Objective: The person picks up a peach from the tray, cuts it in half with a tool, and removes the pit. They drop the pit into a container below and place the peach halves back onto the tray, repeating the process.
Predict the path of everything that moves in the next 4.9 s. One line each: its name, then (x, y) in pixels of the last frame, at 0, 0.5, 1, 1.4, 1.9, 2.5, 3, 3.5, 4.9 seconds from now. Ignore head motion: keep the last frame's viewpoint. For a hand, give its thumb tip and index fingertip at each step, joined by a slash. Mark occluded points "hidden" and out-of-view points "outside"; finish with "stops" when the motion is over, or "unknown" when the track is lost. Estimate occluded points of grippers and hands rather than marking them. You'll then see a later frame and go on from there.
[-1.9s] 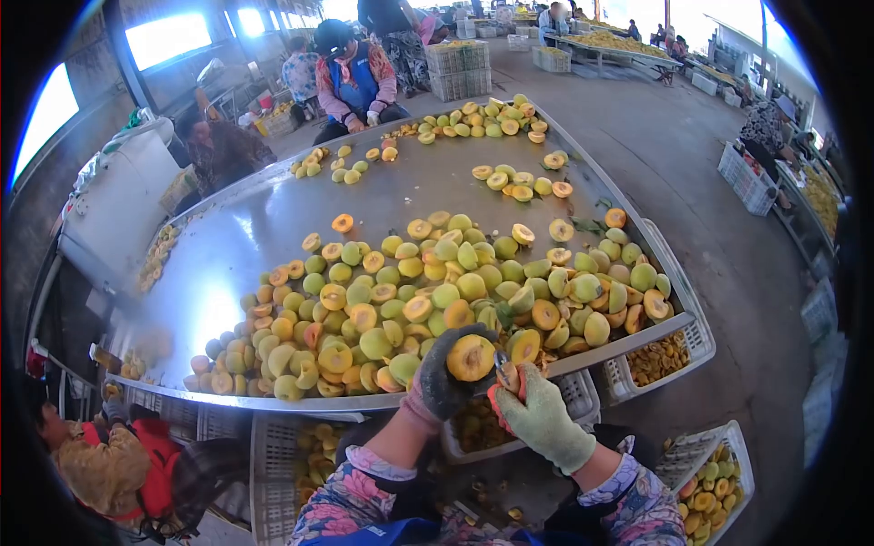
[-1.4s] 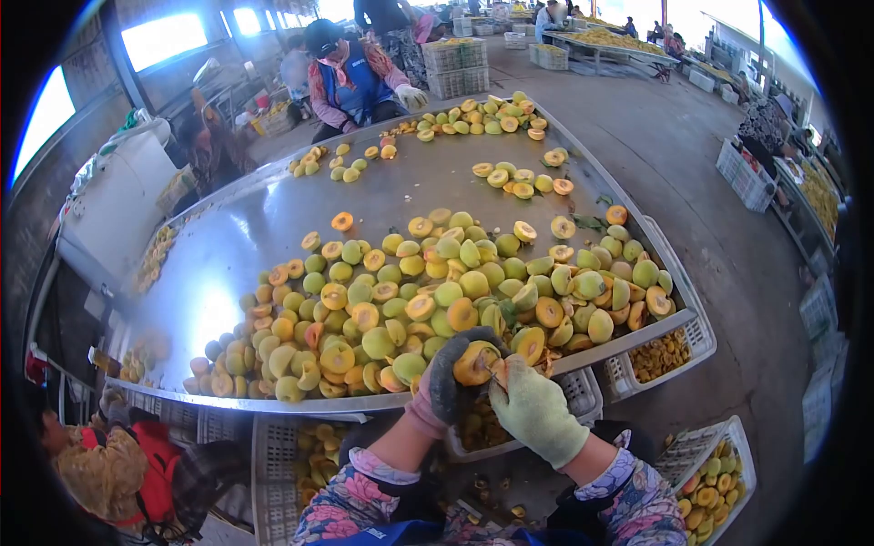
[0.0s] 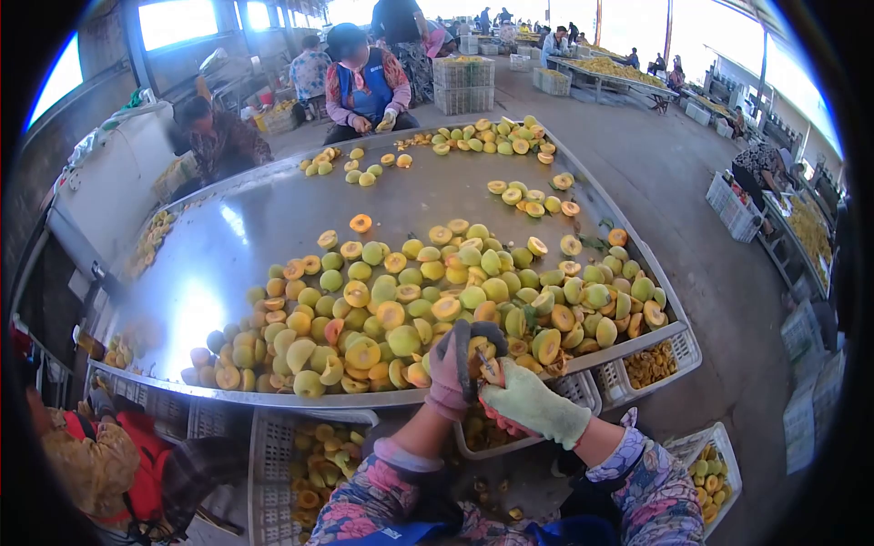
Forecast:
red-handled metal pitting tool: (492, 373) (489, 377) (492, 380) (493, 380) (489, 379) (490, 394) (495, 395) (519, 418) (544, 440)
yellow peach half: (479, 355) (475, 364) (481, 368) (485, 364) (486, 361) (481, 382) (497, 374) (489, 361) hidden
left hand: (482, 337)/(488, 339) (496, 368)/(490, 345) (502, 383)/(501, 350) (502, 368)/(497, 344) (482, 333)/(496, 338) (497, 348)/(505, 364) (496, 337)/(517, 356) (477, 329)/(502, 336) (497, 295)/(493, 281)
right hand: (482, 390)/(489, 392) (482, 400)/(492, 398) (490, 400)/(495, 393) (484, 405)/(488, 402) (478, 400)/(482, 401) (483, 415)/(492, 419) (480, 413)/(481, 415) (530, 429)/(534, 413) (546, 455)/(549, 443)

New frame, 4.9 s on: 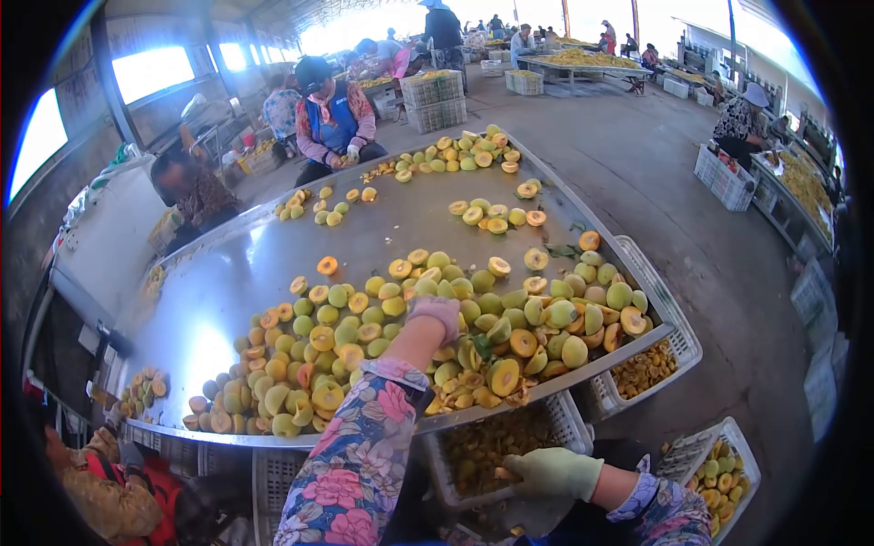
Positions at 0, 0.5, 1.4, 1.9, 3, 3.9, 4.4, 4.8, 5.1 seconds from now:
red-handled metal pitting tool: (507, 472) (509, 405) (532, 381) (507, 398) (485, 424) (481, 428) (477, 431) (474, 432) (481, 456)
yellow peach half: hidden (442, 322) (497, 376) (476, 392) (475, 406) (472, 408) (471, 408) (470, 412) (458, 402)
left hand: (452, 327)/(449, 312) (429, 323)/(424, 302) (490, 387)/(489, 359) (487, 408)/(477, 362) (485, 408)/(478, 391) (478, 399)/(476, 388) (481, 396)/(484, 391) (487, 409)/(482, 388) (440, 369)/(474, 380)
right hand: (508, 488)/(514, 474) (503, 431)/(518, 421) (523, 392)/(522, 382) (497, 413)/(506, 409) (479, 439)/(487, 429) (474, 444)/(481, 437) (472, 447)/(477, 442) (469, 449)/(468, 457) (479, 473)/(481, 469)

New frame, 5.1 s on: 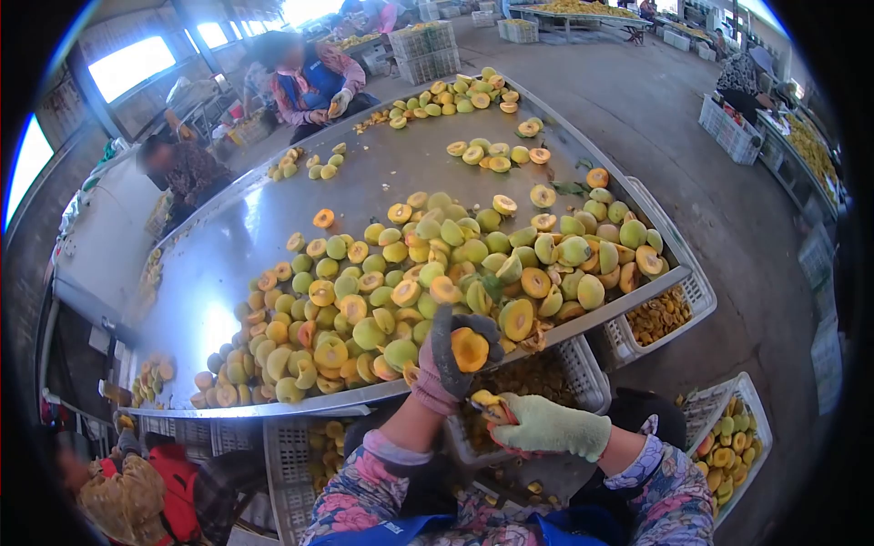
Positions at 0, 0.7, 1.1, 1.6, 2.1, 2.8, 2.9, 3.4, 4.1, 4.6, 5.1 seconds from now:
red-handled metal pitting tool: (497, 409) (521, 411) (514, 407) (503, 415) (503, 389) (498, 353) (495, 359) (480, 374) (479, 380) (479, 385) (474, 392)
yellow peach half: hidden hidden hidden hidden (450, 252) (457, 345) (458, 347) (470, 356) (468, 363) stops
left hand: (447, 313)/(485, 324) (346, 351)/(335, 330) (424, 245)/(439, 211) (433, 243)/(418, 220) (451, 266)/(451, 225) (458, 338)/(467, 311) (463, 338)/(471, 314) (479, 354)/(457, 321) (477, 354)/(472, 339) (485, 359)/(475, 330) (469, 355)/(477, 336)
right hand: (496, 429)/(497, 424) (535, 421)/(529, 412) (522, 415)/(524, 406) (514, 424)/(516, 412) (505, 406)/(511, 391) (488, 373)/(501, 370) (482, 376)/(502, 370) (472, 389)/(491, 374) (467, 399)/(479, 396) (469, 403)/(479, 396) (459, 409)/(463, 417)

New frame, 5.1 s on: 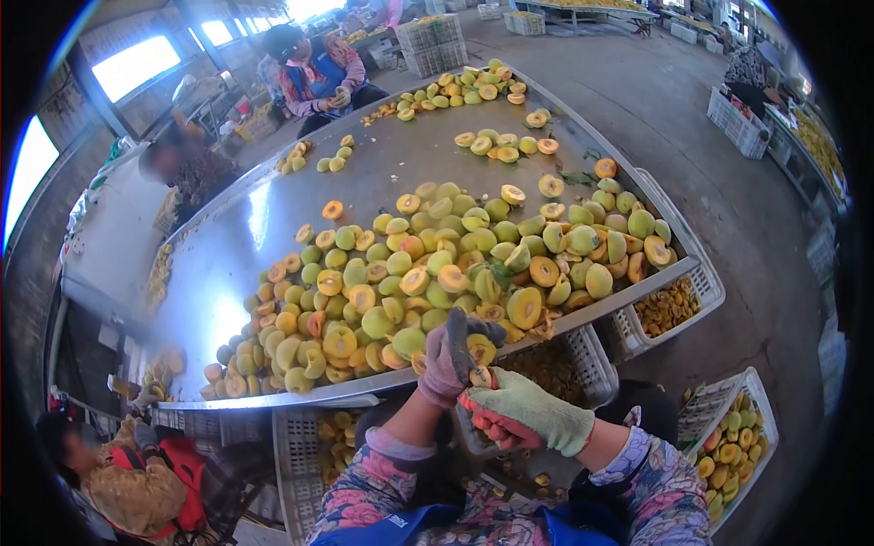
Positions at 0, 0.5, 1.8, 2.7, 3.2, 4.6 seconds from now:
red-handled metal pitting tool: (482, 379) (481, 385) (537, 363) (533, 370) (514, 351) (492, 367)
yellow peach half: hidden hidden hidden hidden (463, 323) (480, 349)
left hand: (477, 341)/(485, 323) (478, 356)/(492, 332) (370, 297)/(356, 279) (425, 247)/(420, 221) (478, 348)/(469, 303) (492, 342)/(485, 319)
right hand: (466, 396)/(470, 405) (473, 406)/(469, 414) (542, 382)/(556, 369) (530, 384)/(547, 372) (506, 375)/(521, 364) (488, 381)/(498, 363)

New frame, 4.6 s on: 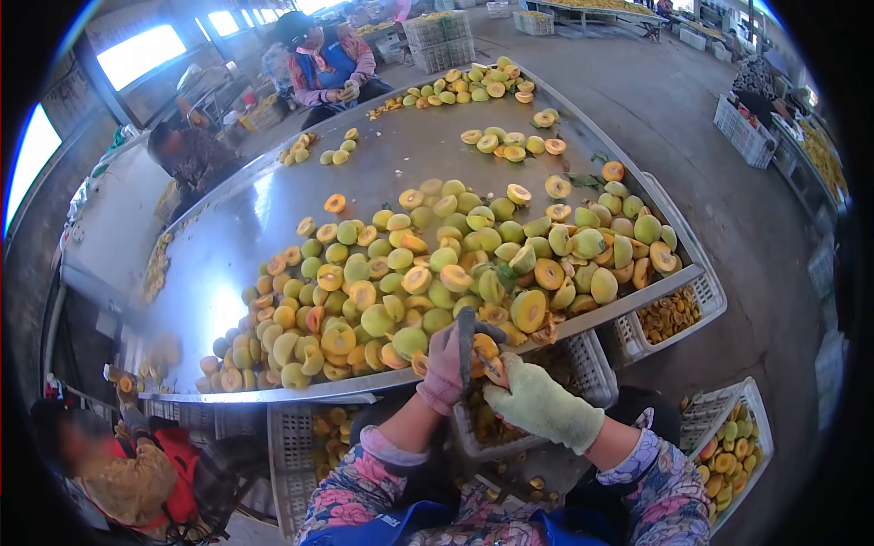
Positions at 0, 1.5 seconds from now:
left hand: (496, 345)/(489, 321) (485, 329)/(498, 328)
right hand: (489, 384)/(500, 366) (486, 399)/(489, 404)

